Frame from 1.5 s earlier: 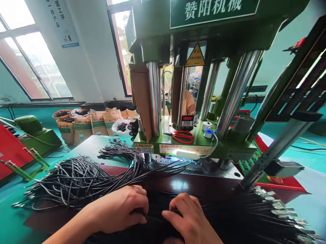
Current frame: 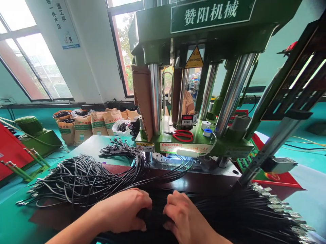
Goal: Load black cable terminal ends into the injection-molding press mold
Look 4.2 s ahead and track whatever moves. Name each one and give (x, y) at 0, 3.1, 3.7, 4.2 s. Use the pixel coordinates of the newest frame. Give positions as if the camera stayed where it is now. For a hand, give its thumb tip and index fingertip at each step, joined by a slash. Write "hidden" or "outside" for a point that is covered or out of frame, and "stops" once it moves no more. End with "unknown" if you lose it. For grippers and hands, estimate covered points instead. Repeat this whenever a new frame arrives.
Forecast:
left hand: (141, 233)/(143, 221) outside outside outside
right hand: (169, 225)/(167, 226) (255, 219)/(231, 209) (249, 220)/(230, 206) (248, 222)/(229, 206)

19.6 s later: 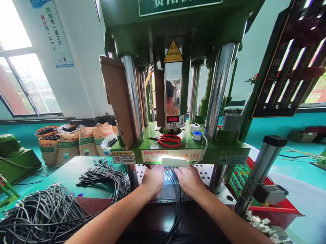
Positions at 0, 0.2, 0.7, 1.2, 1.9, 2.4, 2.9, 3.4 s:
black cable bunch with metal terminals: (178, 197) (177, 205) (178, 207) (177, 206) (178, 204) (178, 204) (177, 206) (179, 207)
left hand: (166, 171)/(165, 166) (162, 175)/(165, 169) (161, 177)/(167, 171) (159, 176)/(166, 170) (178, 174)/(181, 170) (177, 173)/(177, 170) (167, 175)/(168, 168) (170, 172)/(169, 170)
right hand: (174, 169)/(176, 169) (167, 172)/(170, 172) unknown

